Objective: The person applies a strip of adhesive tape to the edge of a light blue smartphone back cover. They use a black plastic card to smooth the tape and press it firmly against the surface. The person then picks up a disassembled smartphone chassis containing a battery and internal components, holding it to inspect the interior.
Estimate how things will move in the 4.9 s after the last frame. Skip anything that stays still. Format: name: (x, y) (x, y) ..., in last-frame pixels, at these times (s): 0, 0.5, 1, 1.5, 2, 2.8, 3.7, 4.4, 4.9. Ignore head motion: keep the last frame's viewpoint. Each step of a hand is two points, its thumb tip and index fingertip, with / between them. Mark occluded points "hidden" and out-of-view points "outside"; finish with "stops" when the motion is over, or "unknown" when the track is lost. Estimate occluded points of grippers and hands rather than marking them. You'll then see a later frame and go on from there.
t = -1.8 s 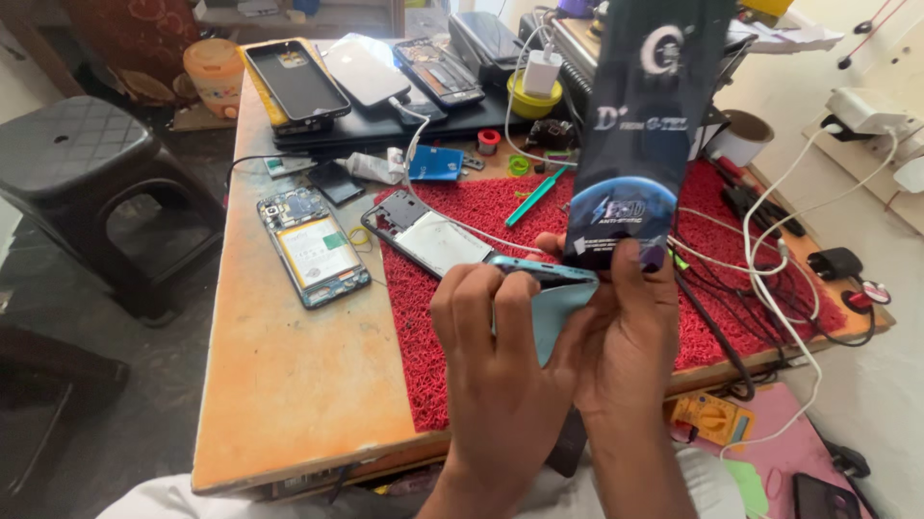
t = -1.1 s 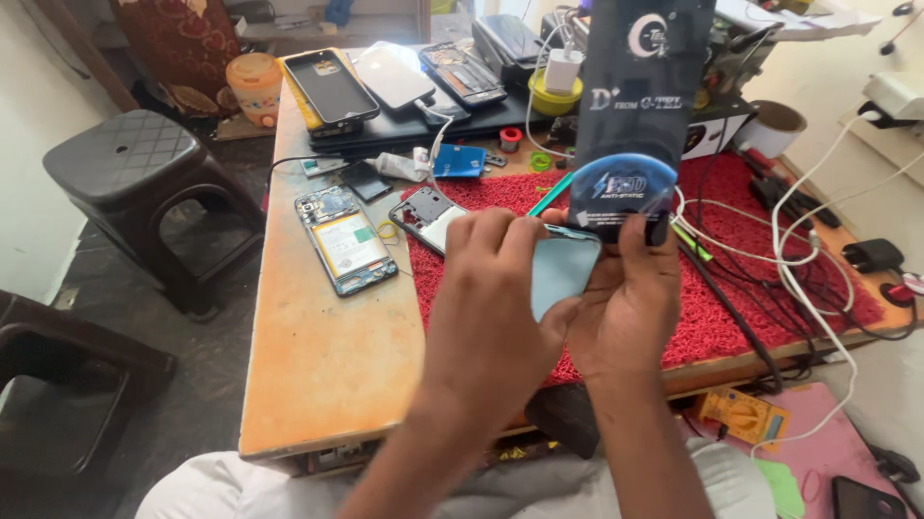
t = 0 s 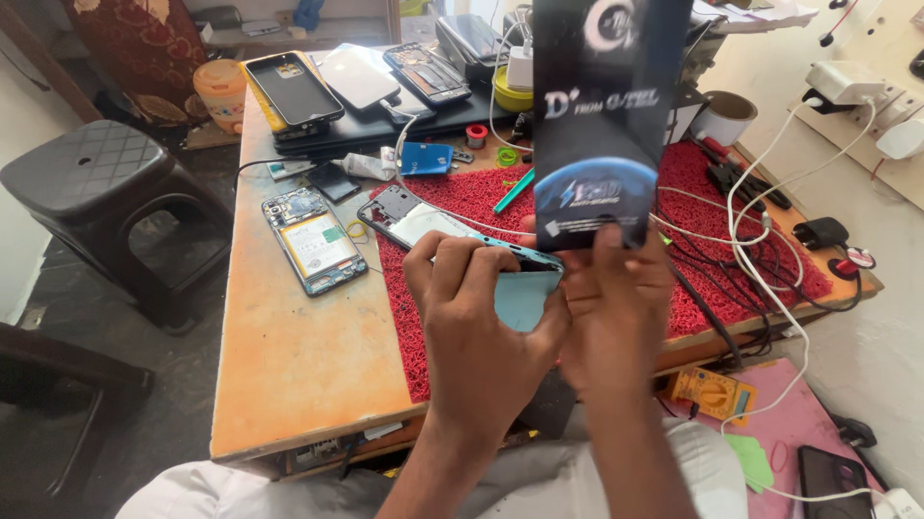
black printed plastic card: (603, 104) (577, 175) (529, 194) (498, 194) (602, 143) (458, 184) (543, 162) (574, 206) (620, 217)
light blue phone back cover: (517, 300) (531, 297) (513, 301) (493, 292) (492, 306) (493, 297) (486, 298) (488, 290) (497, 293)
light blue phone chassis with yellow-edged battery: (523, 262) (524, 253) (508, 251) (484, 246) (499, 265) (505, 256) (477, 247) (479, 234) (499, 238)
left hand: (548, 292)/(512, 267) (566, 293)/(532, 260) (541, 329)/(527, 253) (534, 326)/(509, 242) (534, 324)/(486, 264) (529, 332)/(493, 245) (524, 334)/(485, 249) (519, 327)/(449, 225) (519, 325)/(462, 228)
right hand: (612, 230)/(593, 214) (631, 250)/(641, 236) (609, 285)/(630, 245) (573, 274)/(593, 245) (615, 236)/(623, 212) (559, 235)/(569, 200) (556, 284)/(553, 258) (542, 316)/(543, 284) (544, 317)/(548, 293)

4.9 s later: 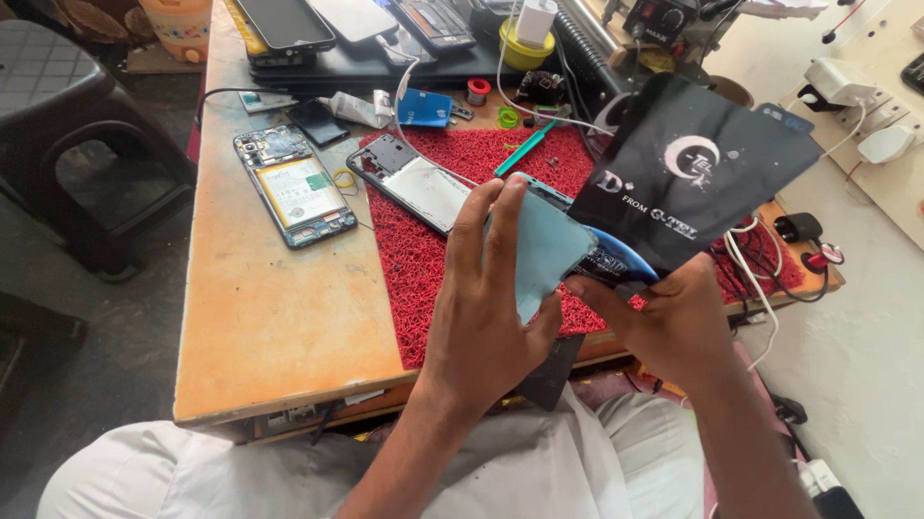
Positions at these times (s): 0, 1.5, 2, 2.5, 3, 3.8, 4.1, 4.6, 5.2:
black printed plastic card: (671, 187) (696, 268) (653, 274) (646, 253) (636, 305) (602, 331) (606, 279) (594, 226) (561, 197)
light blue phone back cover: (537, 257) (535, 274) (540, 274) (530, 257) (528, 260) (514, 251) (524, 235) (485, 225) (468, 220)
light blue phone chassis with yellow-edged battery: (546, 198) (550, 222) (553, 224) (547, 211) (552, 217) (538, 210) (530, 229) (485, 225) (468, 220)
left hand: (551, 293)/(514, 181) (554, 296)/(531, 209) (549, 304)/(536, 215) (547, 310)/(475, 188) (540, 312)/(477, 192) (495, 320)/(459, 201) (497, 301)/(473, 191) (490, 281)/(436, 173) (506, 304)/(423, 176)
right hand: (574, 287)/(580, 261) (570, 301)/(577, 291) (562, 303)/(577, 289) (573, 310)/(583, 293) (561, 317)/(571, 302) (535, 353)/(535, 340) (533, 334)/(538, 330) (533, 327)/(542, 335) (546, 290)/(539, 281)

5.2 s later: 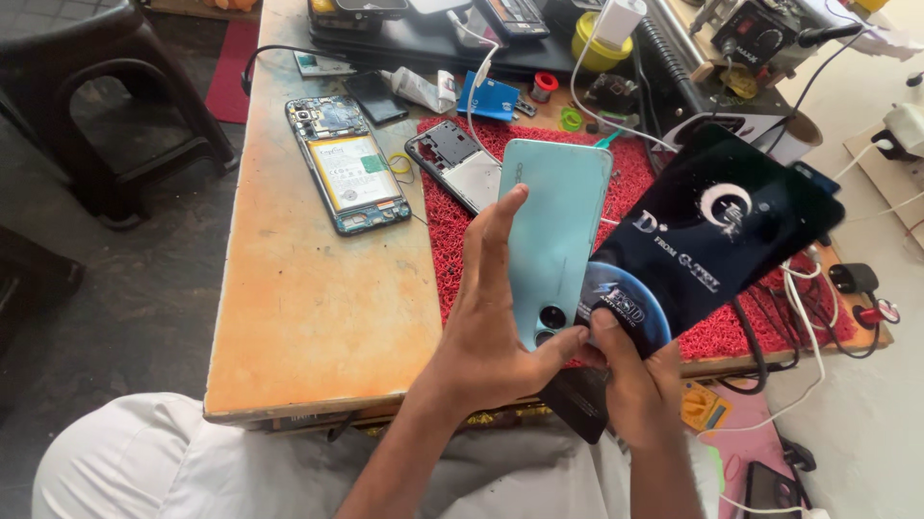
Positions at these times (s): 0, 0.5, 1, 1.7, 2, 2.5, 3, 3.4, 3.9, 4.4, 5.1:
black printed plastic card: (697, 245) (684, 236) (735, 213) (777, 289) (772, 283) (797, 280) (787, 263) stops
light blue phone back cover: (550, 241) (547, 243) (554, 255) (573, 258) (583, 264) (577, 272) (597, 282) (595, 285) (561, 231) (533, 206) (608, 211)
light blue phone chassis with yellow-edged battery: (550, 241) (547, 243) (554, 255) (573, 258) (583, 264) (577, 272) (606, 296) (615, 292) (521, 214) (522, 153) (510, 197)
left hand: (573, 335)/(513, 187) (574, 344)/(525, 194) (569, 336)/(533, 209) (585, 322)/(543, 201) (587, 329)/(554, 208) (583, 323)/(567, 234) (588, 328)/(586, 255) (596, 337)/(616, 247) (528, 99)/(565, 116) (507, 102)/(526, 83) (464, 119)/(491, 95)
right hand: (602, 319)/(593, 307) (609, 308)/(612, 286) (629, 279)/(626, 263) (615, 312)/(611, 293) (621, 311)/(616, 279) (635, 312)/(626, 292) (670, 271)/(650, 322) (604, 279)/(605, 309) (591, 206)/(590, 197) (622, 115)/(562, 121) (705, 172)/(639, 193)

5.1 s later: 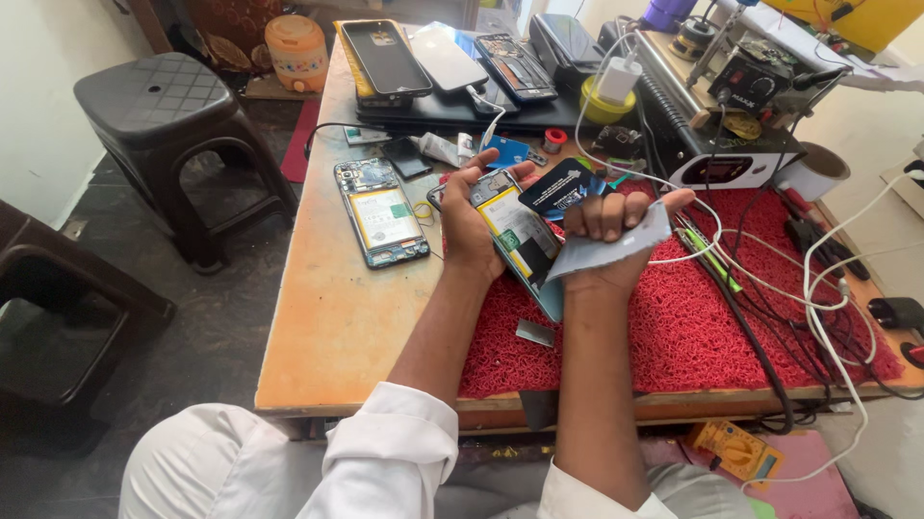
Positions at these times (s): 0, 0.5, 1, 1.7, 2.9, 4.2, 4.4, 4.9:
light blue phone back cover: (606, 245) (602, 242) (554, 239) (570, 197) (608, 217) (579, 203) (575, 202) (577, 196)
light blue phone chassis with yellow-edged battery: (517, 235) (528, 226) (525, 215) (533, 199) (535, 206) (527, 206) (521, 208) (519, 209)
left hand: (472, 172)/(496, 150) (512, 183)/(502, 115) (546, 206)/(516, 119) (550, 226)/(554, 218) (548, 236)/(564, 222) (554, 261)/(558, 236) (552, 262)/(557, 235) (545, 259)/(544, 231)
right hand: (696, 206)/(631, 227) (722, 208)/(630, 210) (526, 285)/(566, 227) (547, 267)/(560, 227) (581, 263)/(580, 282) (572, 263)/(567, 265) (571, 264)/(570, 266) (582, 262)/(574, 260)

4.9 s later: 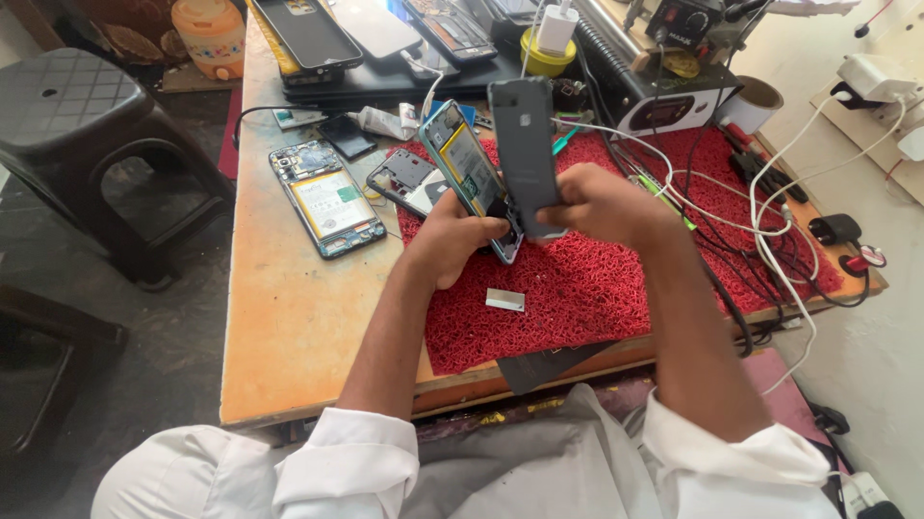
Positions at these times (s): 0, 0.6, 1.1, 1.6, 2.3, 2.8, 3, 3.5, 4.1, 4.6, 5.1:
light blue phone back cover: (527, 156) (533, 157) (561, 184) (541, 197) (601, 204) (665, 252) (640, 185) (611, 199) stops
light blue phone chassis with yellow-edged battery: (472, 177) (475, 189) (497, 202) (483, 213) (460, 201) (401, 198) (413, 205) (438, 261) (464, 272) (475, 280) (472, 279)
left hand: (505, 225)/(500, 197) (504, 228)/(502, 194) (504, 209)/(522, 195) (508, 204)/(513, 195) (424, 163)/(493, 174) (326, 179)/(421, 158) (339, 188)/(438, 171) (361, 239)/(468, 234) (391, 252)/(473, 232) (400, 243)/(488, 236) (448, 250)/(462, 222)
right hand: (541, 223)/(533, 222) (558, 207)/(548, 213) (599, 230)/(579, 224) (551, 244)/(542, 232) (576, 233)/(571, 227) (599, 277)/(611, 258) (622, 219)/(632, 195) (540, 272)/(539, 256) (504, 256)/(503, 254) (491, 261)/(490, 244) (482, 304)/(487, 264)

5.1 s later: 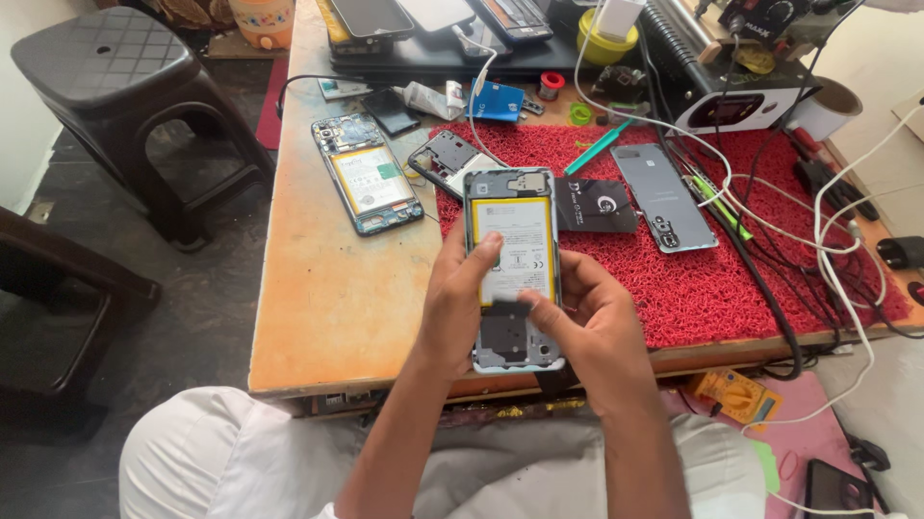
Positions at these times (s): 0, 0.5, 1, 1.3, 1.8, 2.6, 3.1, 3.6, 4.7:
light blue phone chassis with yellow-edged battery: (514, 270) (514, 273) (523, 271) (544, 268) (539, 269) (543, 270) (542, 271) (544, 274) (548, 282)
left hand: (493, 237)/(508, 208) (491, 236)/(505, 211) (524, 278)/(516, 217) (543, 309)/(522, 215) (537, 301)/(511, 223) (539, 283)/(492, 213) (540, 286)/(493, 208) (541, 291)/(495, 211) (517, 273)/(520, 223)
right hand: (523, 297)/(531, 255) (544, 278)/(532, 260) (554, 290)/(547, 256) (586, 289)/(569, 247) (586, 297)/(570, 261) (593, 303)/(576, 271) (593, 305)/(576, 272) (592, 307)/(578, 275) (580, 325)/(594, 282)

